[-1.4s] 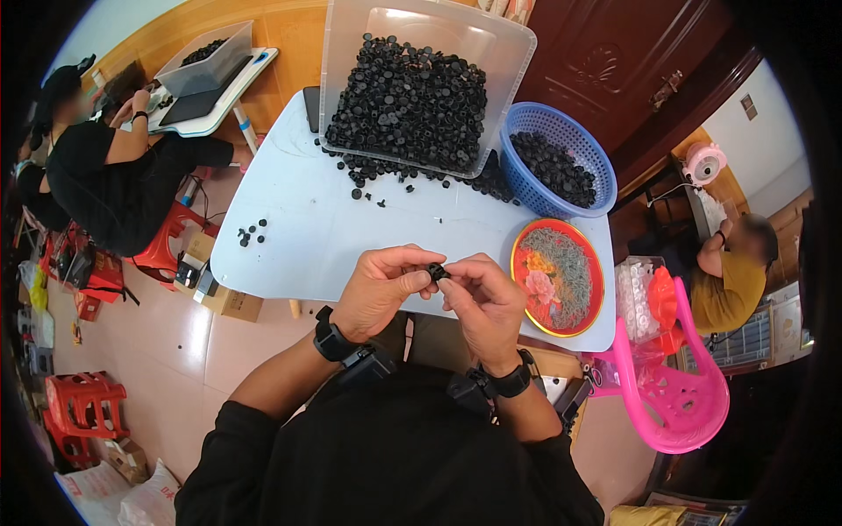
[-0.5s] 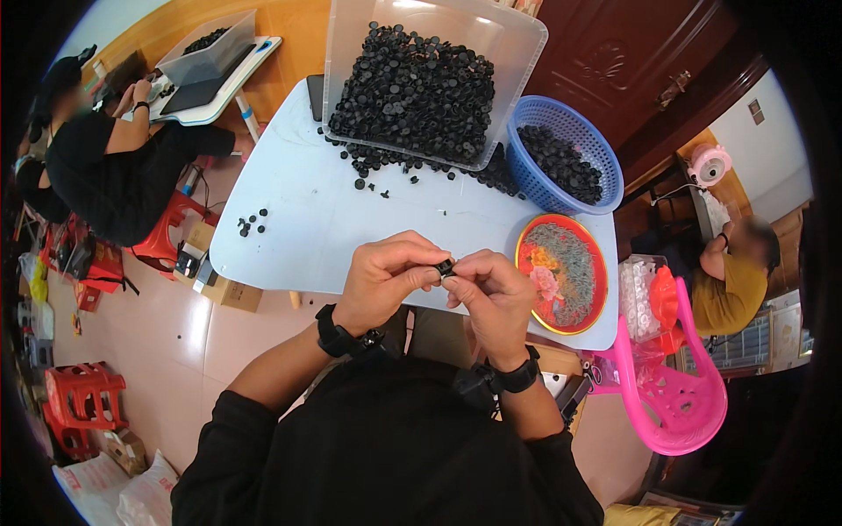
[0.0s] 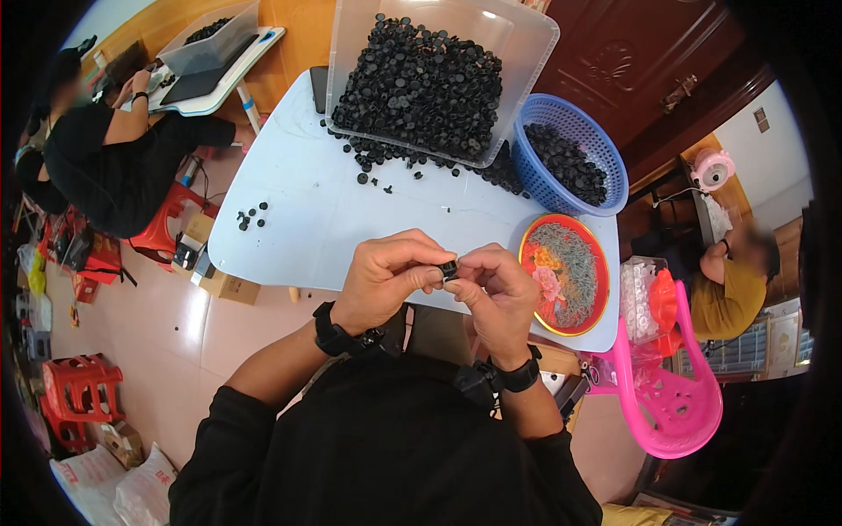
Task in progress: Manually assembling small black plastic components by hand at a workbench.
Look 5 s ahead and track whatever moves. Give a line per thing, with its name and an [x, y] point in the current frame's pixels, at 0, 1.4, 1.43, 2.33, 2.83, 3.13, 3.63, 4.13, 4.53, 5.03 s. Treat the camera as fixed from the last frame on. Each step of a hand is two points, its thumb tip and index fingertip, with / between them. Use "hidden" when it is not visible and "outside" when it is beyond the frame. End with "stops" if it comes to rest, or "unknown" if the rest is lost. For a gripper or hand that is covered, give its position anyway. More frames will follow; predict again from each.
black round plastic clip assembly: [449, 270] [446, 246] [445, 245] [454, 242] [459, 240] [456, 243] [458, 252] [457, 247] [456, 249] [475, 224]
left hand: [437, 275]/[451, 261] [433, 251]/[446, 244] [432, 249]/[445, 243] [378, 224]/[391, 226] [444, 236]/[456, 250] [443, 241]/[456, 251] [440, 246]/[458, 255] [437, 241]/[455, 250] [436, 244]/[454, 254] [430, 243]/[449, 255]
right hand: [447, 281]/[462, 269] [450, 269]/[461, 243] [449, 267]/[460, 240] [570, 185]/[572, 175] [462, 256]/[460, 230] [459, 259]/[465, 234] [455, 261]/[465, 252] [458, 257]/[466, 240] [457, 259]/[465, 242] [485, 232]/[491, 218]

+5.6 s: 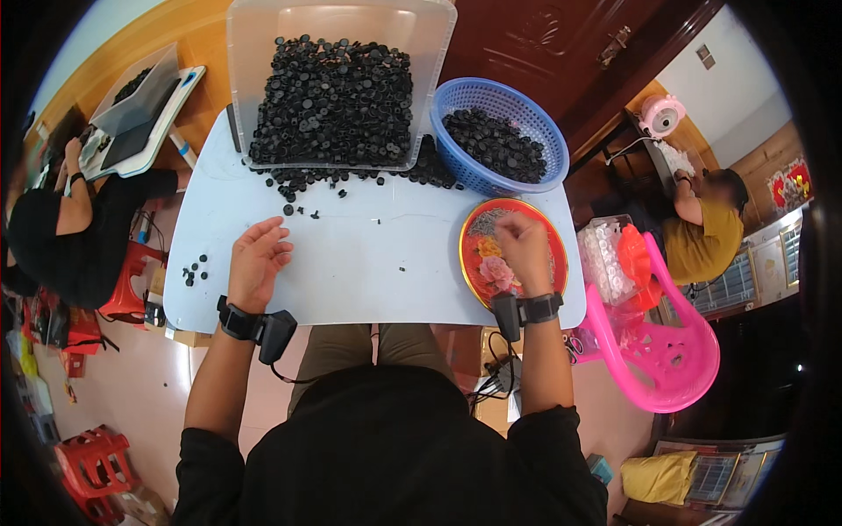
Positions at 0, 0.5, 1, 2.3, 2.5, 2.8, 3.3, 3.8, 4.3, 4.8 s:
black round plastic cap: [288, 209] [288, 209] [292, 206] [336, 247] [353, 269] [365, 283] [366, 280] [373, 295] stops
tiny metal spring: hidden hidden hidden hidden hidden [383, 267] [392, 270] [386, 286] [381, 292] hidden
left hand: [278, 230]/[282, 220] [279, 222]/[276, 213] [291, 214]/[286, 204] [347, 254]/[354, 235] [360, 276]/[366, 245] [371, 289]/[373, 251] [373, 288]/[382, 272] [382, 304]/[386, 290] [384, 307]/[384, 293] [389, 307]/[390, 281]
right hand: [502, 226]/[499, 220] [484, 241]/[483, 239] [498, 232]/[499, 236] [453, 244]/[448, 248] [411, 258]/[406, 261] [390, 267]/[386, 271] [400, 271]/[397, 272] [393, 286]/[390, 288] [388, 294]/[388, 295] [403, 283]/[389, 295]

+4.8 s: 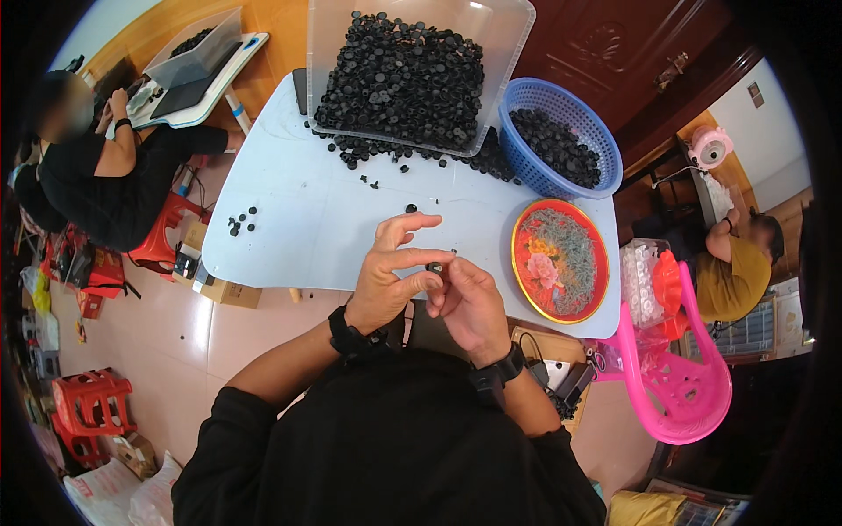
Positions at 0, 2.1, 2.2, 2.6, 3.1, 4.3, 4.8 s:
black round plastic cap: [434, 267] [457, 250] [458, 251] [458, 255] stops
small black plastic clip half: [410, 208] [474, 256] [475, 256] [475, 262] hidden [464, 260] [463, 258]
left hand: [443, 281]/[446, 257] [450, 260]/[458, 242] stops
right hand: [458, 261]/[442, 271] [472, 270]/[480, 251] [472, 270]/[481, 251] [474, 277]/[487, 258] unknown

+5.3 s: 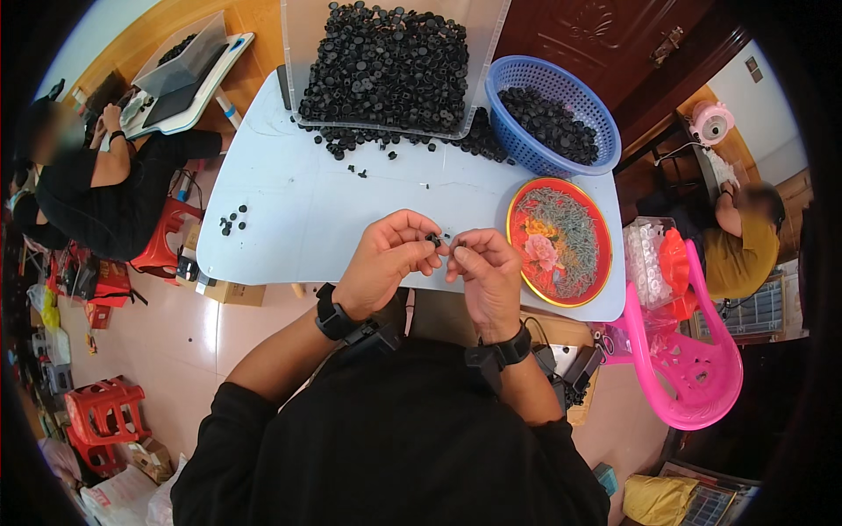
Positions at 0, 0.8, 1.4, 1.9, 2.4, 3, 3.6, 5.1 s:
black round plastic cap: [433, 239] [435, 248] [419, 249] [406, 250] hidden hidden [411, 247] [416, 241]
small black plastic clip half: [462, 245] hidden hidden [456, 245] [450, 248] [448, 244] [454, 249] [437, 245]
left hand: [425, 245]/[436, 232] [428, 246]/[435, 236] [430, 242]/[431, 246] [434, 243]/[434, 246] [432, 249]/[429, 249] [426, 241]/[432, 233] [408, 248]/[415, 228] [406, 247]/[422, 230]
right hand: [460, 250]/[464, 240] [442, 241]/[442, 246] [444, 248]/[443, 251] [464, 250]/[447, 235] [463, 251]/[443, 240] [461, 247]/[448, 235] [467, 251]/[454, 240] [445, 249]/[436, 236]

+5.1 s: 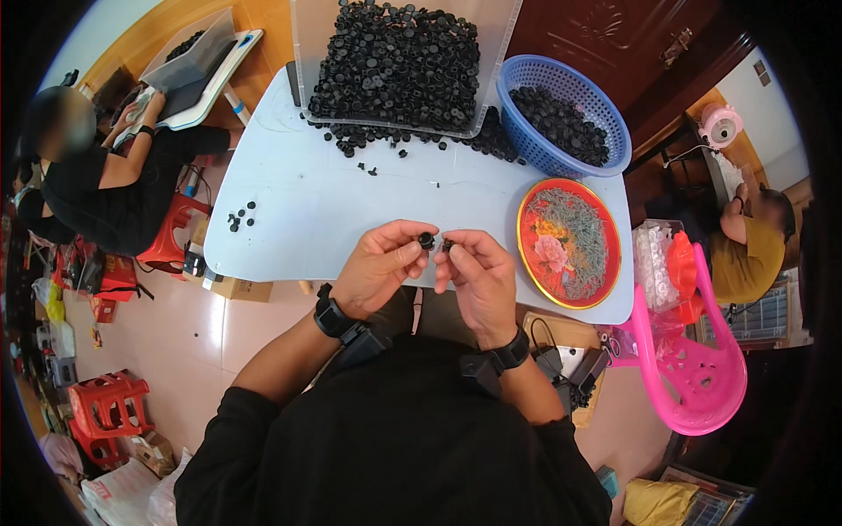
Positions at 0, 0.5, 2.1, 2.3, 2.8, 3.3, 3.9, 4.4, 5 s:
black round plastic cap: [426, 241] [426, 244] [427, 248] [429, 250] [429, 251] [431, 254] stops
small black plastic clip half: [447, 245] [451, 248] [439, 251] [438, 253] stops
left hand: [416, 246]/[432, 229] [418, 256]/[427, 234] [423, 259]/[437, 235] [423, 261]/[438, 238] [424, 260]/[434, 237] [422, 262]/[436, 243] stops
right hand: [455, 249]/[447, 236] [457, 255]/[451, 238] [445, 263]/[447, 250] [446, 265]/[448, 251] [446, 264]/[448, 252] [444, 267]/[451, 257] stops

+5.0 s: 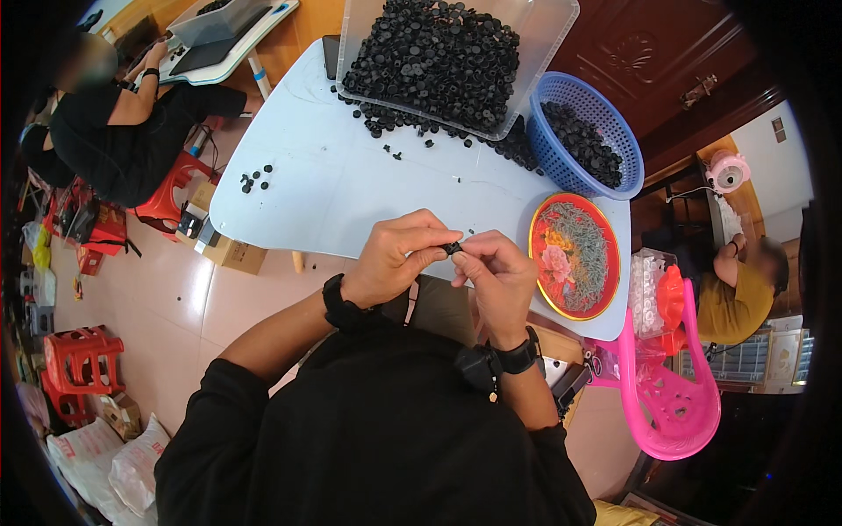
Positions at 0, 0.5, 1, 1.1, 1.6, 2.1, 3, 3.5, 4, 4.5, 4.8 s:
small black plastic disc piece: [429, 143] [429, 143] [429, 143] [429, 143] [429, 143] [428, 145] [447, 222] [443, 221] [448, 225] stops
left hand: [443, 254]/[461, 236] [439, 261]/[459, 244] [451, 246]/[465, 234] [452, 238]/[464, 230] [420, 204]/[436, 210] [410, 203]/[427, 196] [440, 226]/[446, 219] [438, 229]/[446, 218] [442, 231]/[451, 218] [445, 235]/[454, 223] [446, 238]/[455, 225]
right hand: [458, 256]/[464, 250] [453, 261]/[464, 252] [465, 250]/[470, 237] [469, 247]/[474, 227] [589, 165]/[593, 156] [437, 158]/[433, 142] [535, 225]/[535, 229] [549, 237]/[550, 246] [463, 227]/[465, 237] stops

